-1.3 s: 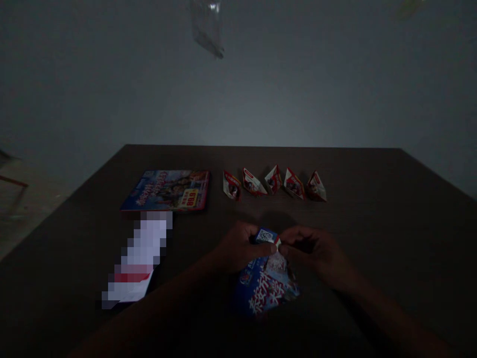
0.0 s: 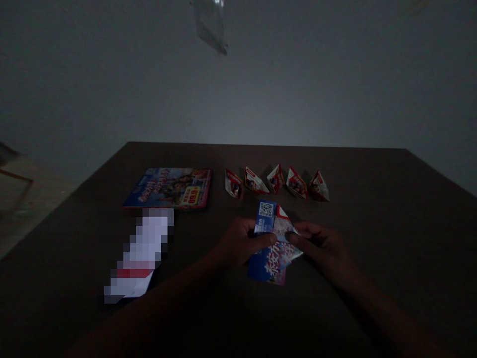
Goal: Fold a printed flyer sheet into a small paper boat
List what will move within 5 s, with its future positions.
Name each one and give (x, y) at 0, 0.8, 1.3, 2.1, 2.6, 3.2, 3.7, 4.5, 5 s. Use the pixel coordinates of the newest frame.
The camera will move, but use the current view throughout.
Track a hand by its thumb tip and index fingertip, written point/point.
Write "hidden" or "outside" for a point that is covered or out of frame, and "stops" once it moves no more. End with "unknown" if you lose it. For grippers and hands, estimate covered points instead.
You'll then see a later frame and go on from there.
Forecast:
folded printed flyer: (274, 246) (275, 231) (276, 231) (274, 225) (273, 225) (270, 223) (271, 222) (272, 234) (273, 226)
left hand: (278, 240)/(275, 239) (277, 234)/(273, 232) (279, 235)/(276, 232) (278, 242)/(273, 224) (281, 244)/(276, 230) (278, 245)/(276, 233) (281, 246)/(279, 233) (257, 215)/(262, 211) (259, 219)/(249, 205)
right hand: (290, 238)/(285, 235) (284, 248)/(290, 252) (284, 246)/(289, 247) (285, 256)/(284, 257) (281, 254)/(285, 256) (280, 253)/(280, 255) (279, 253)/(281, 261) (285, 259)/(292, 268) (297, 233)/(298, 230)

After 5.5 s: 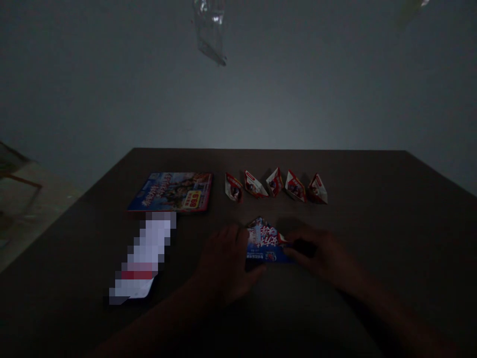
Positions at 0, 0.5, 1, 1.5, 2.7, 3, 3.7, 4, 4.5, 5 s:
left hand: (261, 268)/(251, 242) (257, 258)/(247, 229) (256, 260)/(254, 242) (258, 259)/(260, 248) (257, 253)/(259, 256) (258, 251)/(261, 252) (258, 251)/(257, 242) (257, 249)/(257, 240) (249, 249)/(251, 238) (235, 249)/(237, 241)
right hand: (287, 251)/(283, 244) (285, 258)/(278, 238) (284, 257)/(275, 240) (277, 264)/(268, 245) (279, 256)/(274, 256) (274, 250)/(269, 244) (269, 250)/(267, 233) (268, 249)/(267, 232) (273, 246)/(269, 227) (286, 246)/(281, 227)

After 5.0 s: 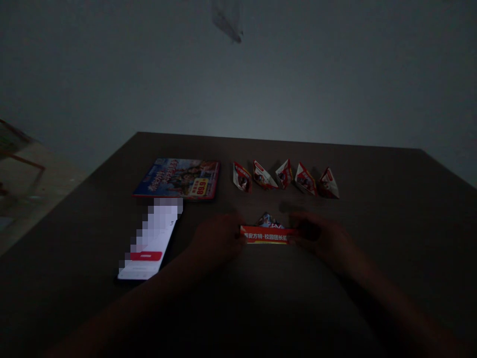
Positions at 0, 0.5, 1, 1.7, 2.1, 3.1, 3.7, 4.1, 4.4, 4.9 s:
folded printed flyer: (266, 232) (269, 232) (269, 232) (264, 237) (264, 236) (268, 235) (269, 235) (269, 238) (276, 242) (272, 240)
left hand: (242, 237)/(243, 231) (235, 241)/(240, 234) (249, 239)/(248, 229) (256, 248)/(257, 233) (257, 248)/(258, 238) (263, 247)/(263, 244) (262, 248)/(261, 244) (254, 243)/(259, 238) (256, 252)/(265, 247) (258, 249)/(266, 239)
right hand: (293, 238)/(289, 219) (303, 239)/(295, 221) (299, 243)/(292, 225) (295, 244)/(287, 229) (295, 243)/(287, 225) (286, 243)/(283, 241) (286, 247)/(281, 225) (293, 238)/(287, 239) (298, 254)/(282, 243) (275, 259)/(258, 250)

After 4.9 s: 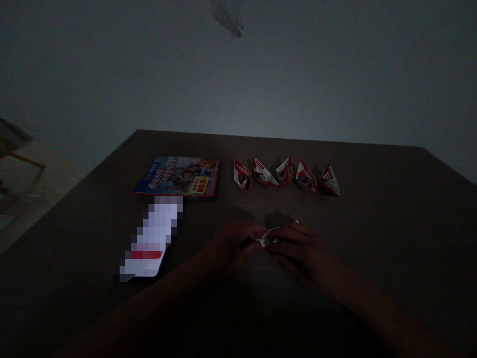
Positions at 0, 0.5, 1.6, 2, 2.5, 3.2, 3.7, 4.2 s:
folded printed flyer: (272, 238) (265, 239) (271, 232) (279, 239) (277, 240) (273, 234) (273, 234) (275, 215)
left hand: (259, 246)/(267, 237) (258, 239)/(253, 235) (268, 258)/(276, 238) (271, 256)/(273, 244) (276, 258)/(266, 234) (267, 250)/(263, 224) (267, 253)/(267, 228) (275, 263)/(272, 263)
right hand: (276, 257)/(259, 247) (275, 257)/(263, 249) (281, 248)/(271, 240) (297, 236)/(284, 229) (315, 235)/(297, 227) (312, 232)/(301, 226) (299, 248)/(295, 242) (304, 238)/(305, 232)

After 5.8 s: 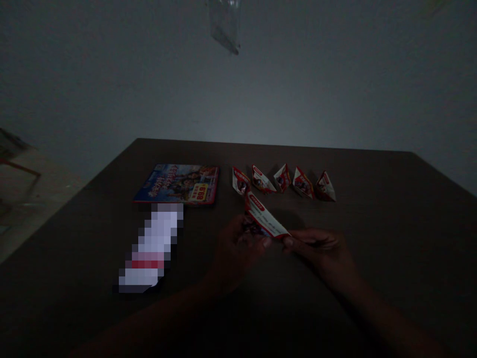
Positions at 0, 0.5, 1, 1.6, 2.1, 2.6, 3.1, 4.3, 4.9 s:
folded printed flyer: (260, 222) (254, 229) (255, 230) (258, 234) (260, 235) (261, 236) (262, 237) (265, 240) (271, 244)
left hand: (267, 238)/(262, 223) (257, 229)/(249, 214) (257, 230)/(251, 216) (260, 233)/(254, 218) (261, 236)/(257, 218) (261, 235)/(256, 217) (263, 235)/(257, 218) (268, 244)/(264, 223) (274, 256)/(269, 217)
right hand: (284, 242)/(282, 236) (279, 251)/(274, 248) (280, 254)/(271, 245) (280, 257)/(269, 246) (278, 258)/(266, 246) (278, 260)/(266, 248) (277, 260)/(264, 248) (277, 267)/(265, 261) (278, 275)/(266, 271)

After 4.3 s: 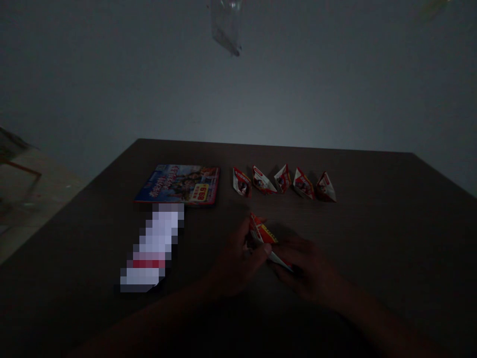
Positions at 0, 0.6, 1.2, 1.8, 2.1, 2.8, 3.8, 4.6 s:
folded printed flyer: (266, 241) (272, 245) (274, 247) (275, 253) (276, 255) (271, 242) (272, 254) (272, 257)
left hand: (268, 245)/(265, 223) (275, 256)/(270, 218) (280, 266)/(275, 219) (280, 273)/(285, 226) (278, 269)/(284, 228) (267, 246)/(269, 216) (284, 276)/(289, 248) (282, 274)/(281, 276)
right hand: (278, 267)/(265, 261) (279, 276)/(267, 272) (281, 278)/(268, 272) (281, 279)/(262, 267) (283, 277)/(261, 260) (287, 269)/(284, 257) (285, 274)/(281, 263) (291, 259)/(287, 252)

